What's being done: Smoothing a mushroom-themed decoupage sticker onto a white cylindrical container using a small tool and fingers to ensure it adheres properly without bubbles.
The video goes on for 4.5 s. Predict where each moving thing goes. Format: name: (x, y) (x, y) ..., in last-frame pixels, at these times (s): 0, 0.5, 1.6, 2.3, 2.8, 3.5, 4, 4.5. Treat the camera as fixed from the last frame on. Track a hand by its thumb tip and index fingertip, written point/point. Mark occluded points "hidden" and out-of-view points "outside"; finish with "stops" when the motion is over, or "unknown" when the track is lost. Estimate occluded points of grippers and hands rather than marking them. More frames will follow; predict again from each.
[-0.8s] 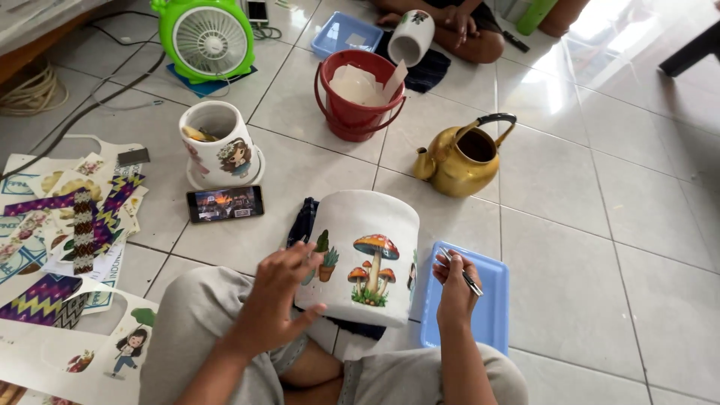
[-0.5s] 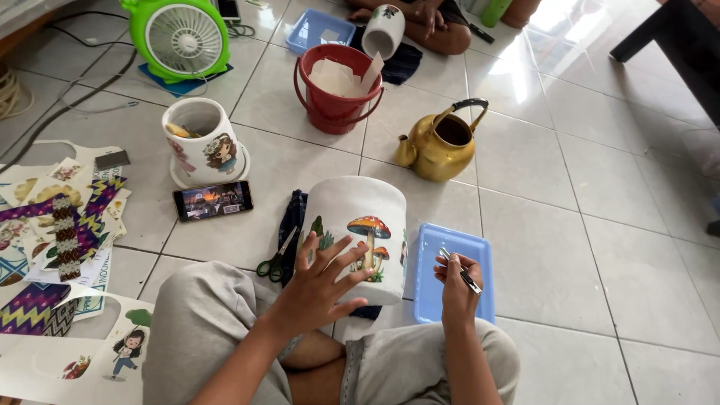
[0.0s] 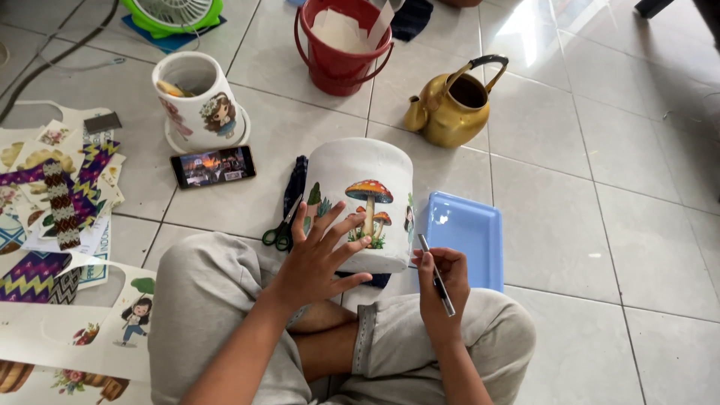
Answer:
slim silver craft knife: (436, 277) (441, 267) (417, 267) (422, 276) (460, 273) (452, 263) (452, 263) (454, 244)
left hand: (375, 275)/(367, 243) (376, 259)/(379, 243) (378, 260)/(382, 245) (377, 263)/(379, 249) (387, 264)/(389, 247) (370, 266)/(365, 225) (366, 262)/(366, 225) (376, 260)/(394, 214)
right hand: (427, 257)/(432, 254) (431, 248)/(430, 231) (409, 250)/(402, 227) (417, 255)/(409, 234) (458, 254)/(464, 242) (436, 255)/(429, 251) (443, 245)/(421, 236) (441, 235)/(437, 234)

